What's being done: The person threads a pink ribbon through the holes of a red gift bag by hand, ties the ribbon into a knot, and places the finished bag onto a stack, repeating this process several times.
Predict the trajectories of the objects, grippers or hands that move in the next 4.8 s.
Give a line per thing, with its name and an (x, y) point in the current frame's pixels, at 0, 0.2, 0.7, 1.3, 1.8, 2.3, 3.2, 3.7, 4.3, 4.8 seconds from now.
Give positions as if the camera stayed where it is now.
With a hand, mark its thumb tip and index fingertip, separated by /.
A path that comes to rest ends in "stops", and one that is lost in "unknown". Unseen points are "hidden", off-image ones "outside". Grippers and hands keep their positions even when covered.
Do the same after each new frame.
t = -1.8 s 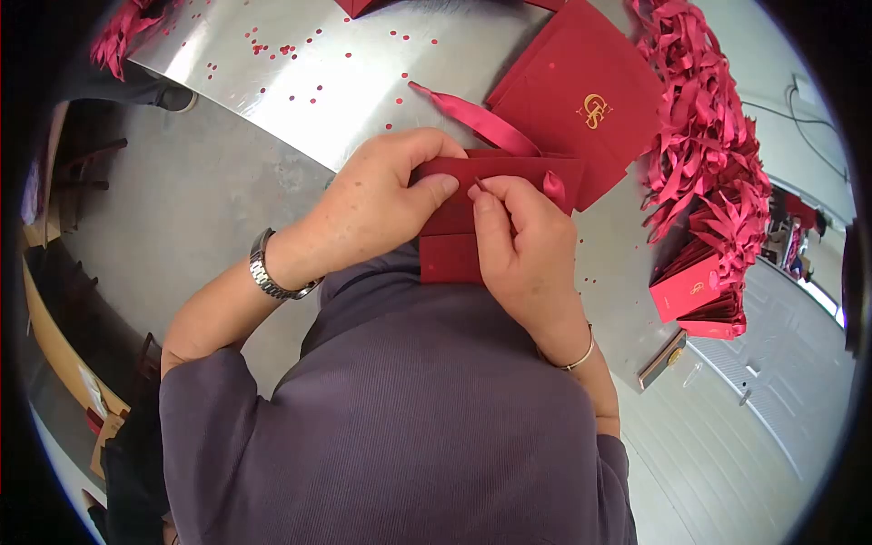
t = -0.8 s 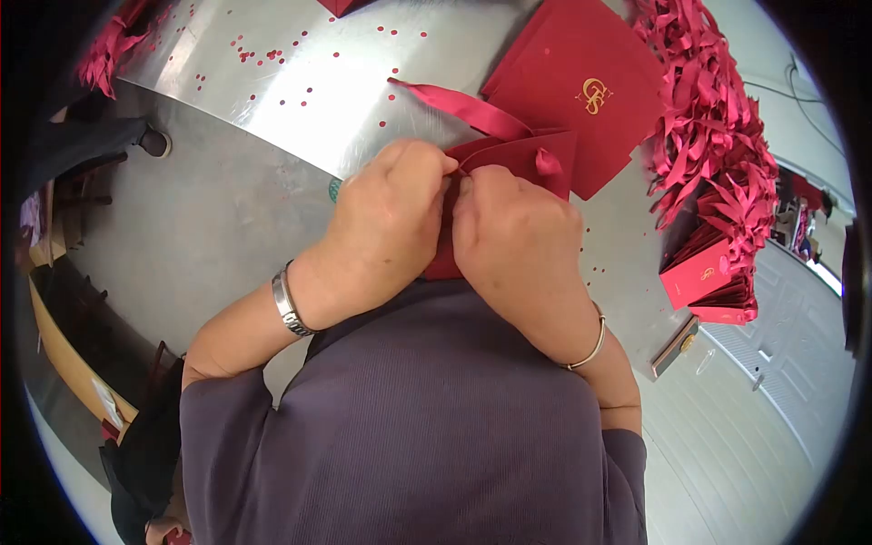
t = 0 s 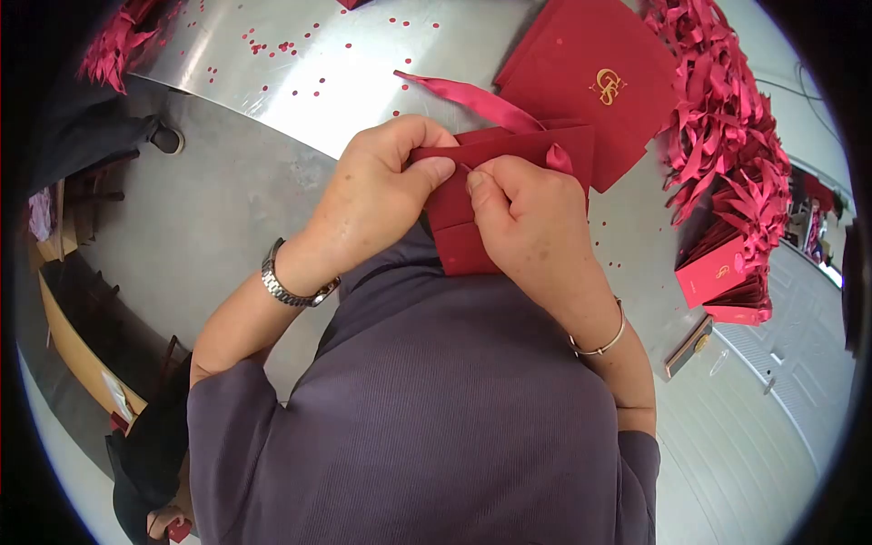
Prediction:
red gift bag: (501, 199) (498, 195) (499, 190) (487, 199) (488, 195) (493, 189) (526, 192) (559, 207) (561, 204) (541, 203)
pink ribbon: (490, 106) (486, 105) (480, 99) (490, 108) (474, 103) (470, 92) (549, 139) (571, 154) (594, 156) (519, 130)
left hand: (443, 163)/(447, 157) (442, 163)/(447, 154) (444, 163)/(444, 149) (432, 157)/(449, 158) (432, 158)/(449, 150) (446, 155)/(461, 132) (467, 164)/(474, 163) (495, 179)/(503, 177) (494, 140)/(516, 137) outside
right hand: (474, 175)/(488, 198) (475, 172)/(487, 194) (473, 174)/(490, 187) (478, 185)/(497, 200) (473, 173)/(494, 189) (477, 155)/(489, 173) (477, 192)/(501, 207) (501, 189)/(521, 204) (529, 232)/(549, 224) (529, 242)/(608, 188)

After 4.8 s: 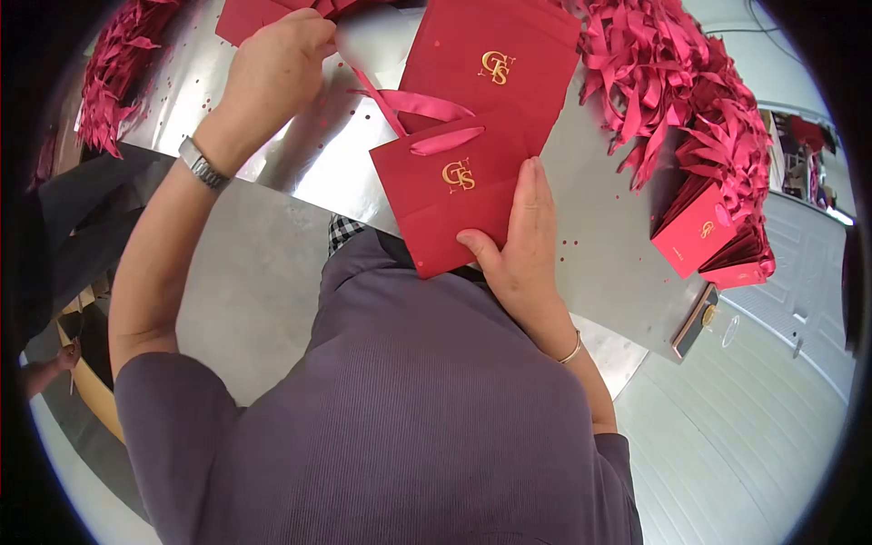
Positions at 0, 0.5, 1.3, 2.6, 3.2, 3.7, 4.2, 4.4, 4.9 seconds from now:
red gift bag: (456, 193) (456, 192) (485, 201) (466, 182) (468, 181) (463, 188) (465, 196) stops
pink ribbon: (429, 134) (438, 135) (452, 139) (491, 55) (497, 61) (492, 68) (493, 63) (492, 69) (499, 71)
pink ribbon: hidden hidden hidden (584, 120) (576, 110) (565, 104) (566, 104) (566, 107) (570, 114)
left hand: (324, 48)/(328, 43) (392, 102)/(397, 94) (424, 162)/(417, 151) (460, 140)/(471, 115) (461, 141)/(472, 118) (454, 144)/(464, 129) (463, 149)/(478, 128) (466, 152)/(476, 129) (474, 135)/(484, 140)
right hand: (463, 234)/(523, 163) (463, 235)/(510, 171) (562, 219)/(588, 177) (501, 136)/(504, 132) (492, 135)/(502, 140) (494, 146)/(494, 139) (492, 149)/(493, 141) (495, 143)/(493, 141) (494, 159)/(502, 125)

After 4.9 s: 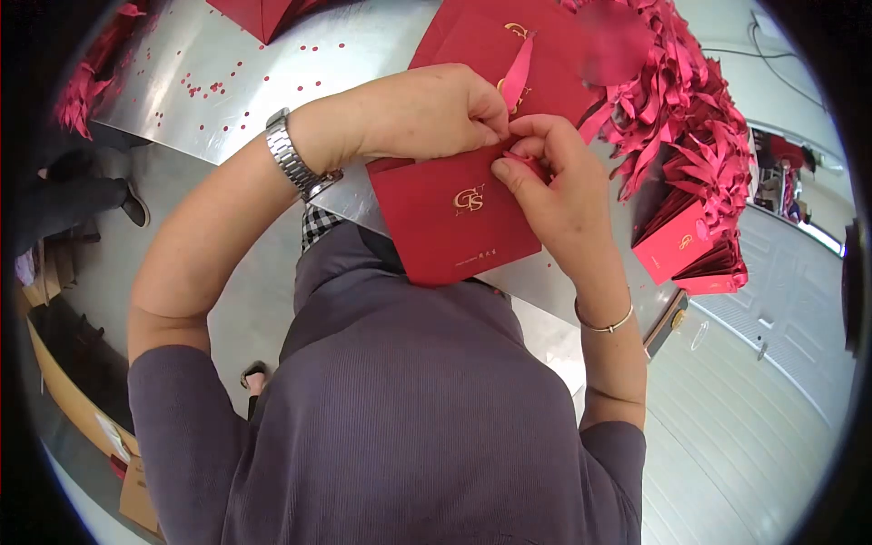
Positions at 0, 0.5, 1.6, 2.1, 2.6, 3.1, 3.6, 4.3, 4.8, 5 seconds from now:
red gift bag: (466, 207) (465, 199) (483, 208) (449, 211) (441, 205) (434, 197) (434, 192) (464, 196) (452, 188) (452, 186)
pink ribbon: (518, 75) (508, 84) (536, 93) (521, 100) (514, 90) (505, 83) (504, 77) (515, 76) (506, 71) (506, 69)
pink ribbon: (586, 129) (495, 150) (579, 234) (504, 165) (504, 161) (492, 146) (496, 150) (507, 160) (443, 165) (448, 154)
left hand: (485, 138)/(491, 144) (378, 53)/(385, 41) (410, 171)/(410, 155) (407, 173)/(402, 151) (398, 167)/(399, 148) (394, 163)/(389, 149) (387, 140)/(390, 131) (394, 153)/(398, 152) (318, 58)/(341, 46) (338, 24)/outside
right hand: (502, 165)/(515, 132) (489, 179)/(518, 125) (583, 382)/(620, 300) (440, 214)/(444, 196) (439, 175)/(449, 186) (423, 167)/(443, 189) (414, 169)/(437, 191) (422, 201)/(441, 203) (462, 236)/(518, 162) (462, 236)/(510, 164)

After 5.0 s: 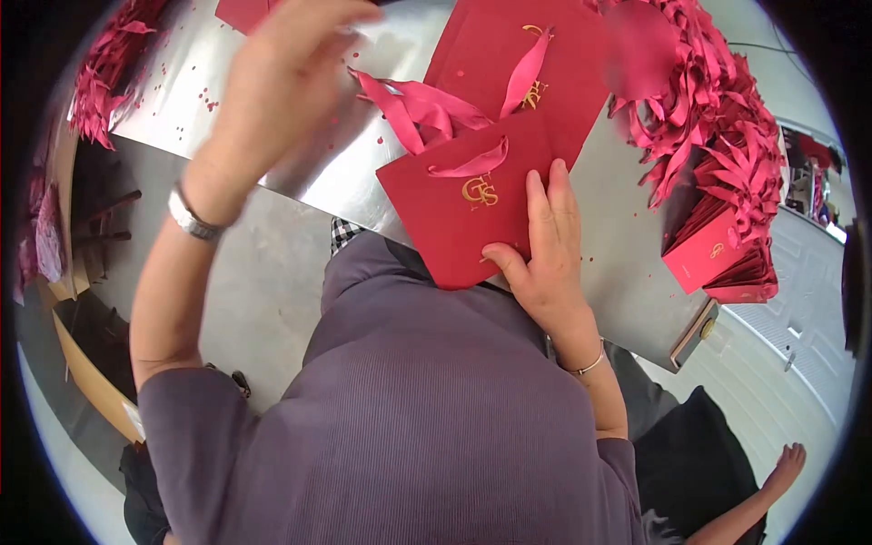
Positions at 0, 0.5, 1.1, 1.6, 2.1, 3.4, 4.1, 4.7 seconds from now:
red gift bag: (474, 198) (470, 198) (462, 192) (639, 246) (697, 267) stops
pink ribbon: (526, 74) (522, 76) (515, 77) (694, 210) hidden hidden hidden hidden
pink ribbon: (470, 163) (472, 163) (453, 150) (677, 195) hidden hidden hidden hidden
red gift bag: hidden hidden hidden (603, 305) (521, 236) (492, 201) (466, 202) (464, 203)
pink ribbon: hidden hidden hidden hidden hidden (584, 200) (624, 235) (620, 227)
left hand: (344, 38)/(370, 11) (449, 112)/(462, 103) (377, 173)/(367, 159) (607, 280)/(637, 233) (533, 222)/(573, 192) (513, 155)/(513, 136) (487, 156)/(495, 145) (481, 156)/(493, 137)
right hand: (486, 247)/(533, 174) (488, 248)/(530, 175) (491, 255)/(541, 179) (687, 301)/(697, 287) (701, 276)/(724, 277) (605, 215)/(617, 185) (527, 180)/(535, 173) (509, 164)/(524, 178)

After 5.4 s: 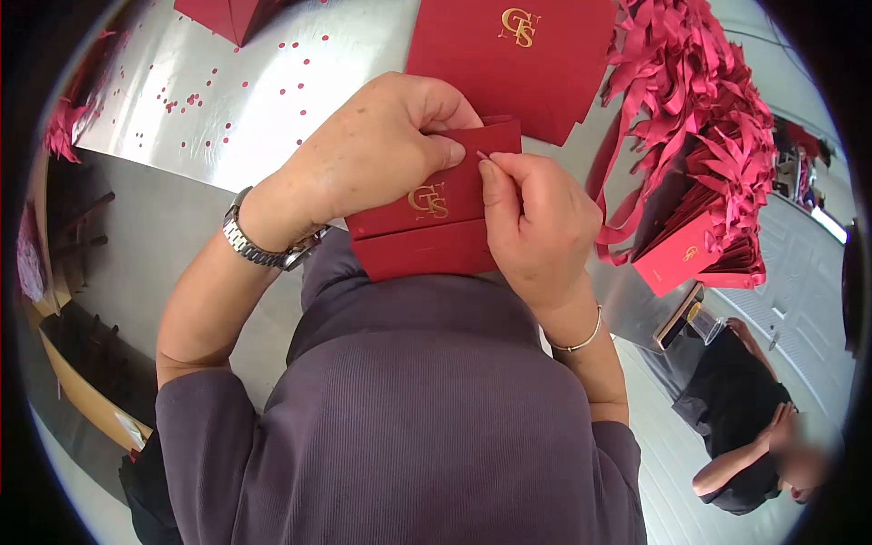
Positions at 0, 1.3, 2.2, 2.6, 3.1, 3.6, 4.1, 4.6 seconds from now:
red gift bag: (433, 204) (421, 218) (456, 220) (455, 214) (495, 211) (475, 213) (468, 212) (463, 214)
pink ribbon: (613, 232) (616, 231) (537, 205) (582, 249) (633, 269) (534, 161) (525, 157) (515, 150)
left hand: (447, 152)/(465, 139) (465, 143)/(470, 149) (402, 173)/(407, 151) (402, 157)/(394, 150) (457, 154)/(450, 143) (417, 178)/(433, 159) (416, 172)/(424, 157) (424, 168)/(429, 158)
right hand: (483, 166)/(503, 173) (467, 178)/(505, 145) (531, 227)/(560, 154) (642, 344)/(650, 329) (694, 366)/(674, 338) (468, 188)/(472, 193) (454, 181)/(474, 200) (439, 173)/(457, 180)

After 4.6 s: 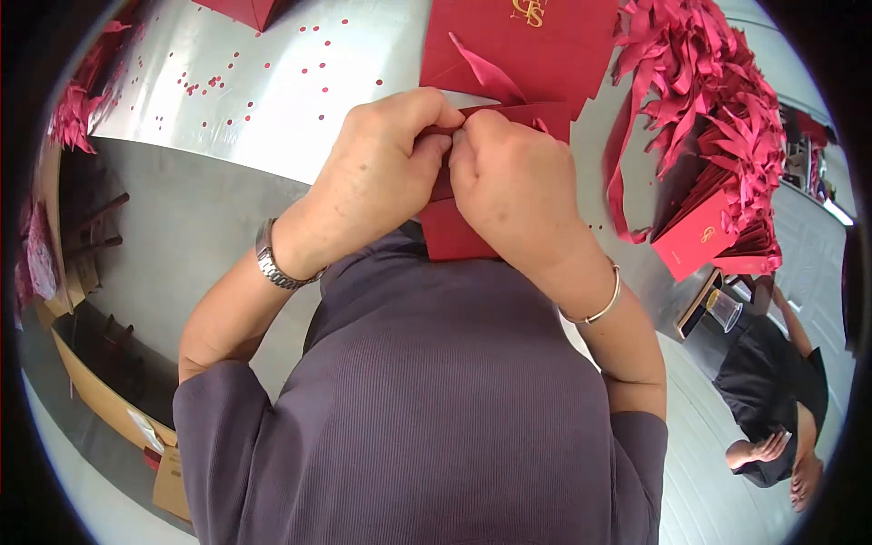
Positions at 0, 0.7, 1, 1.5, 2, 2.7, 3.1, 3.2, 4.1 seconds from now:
red gift bag: (484, 184) (491, 189) (496, 184) (492, 183) (505, 180) (485, 176) (493, 178) stops
pink ribbon: (531, 120) (549, 144) (550, 144) (540, 141) (519, 228) (491, 148) (472, 141) (470, 136) (505, 166)
left hand: (444, 137)/(449, 128) (442, 133)/(452, 133) (439, 129)/(446, 124) (424, 134)/(432, 131) (431, 118)/(450, 114) (355, 15)/outside (413, 130)/(449, 99) (411, 131)/(448, 99) (481, 71)/(497, 62)
right hand: (459, 143)/(477, 150) (472, 160)/(476, 160) (452, 164)/(477, 170) (447, 157)/(461, 161) (543, 228)/(593, 190) (513, 221)/(543, 175) (481, 165)/(486, 144) (484, 159)/(487, 148) (514, 192)/(554, 150)

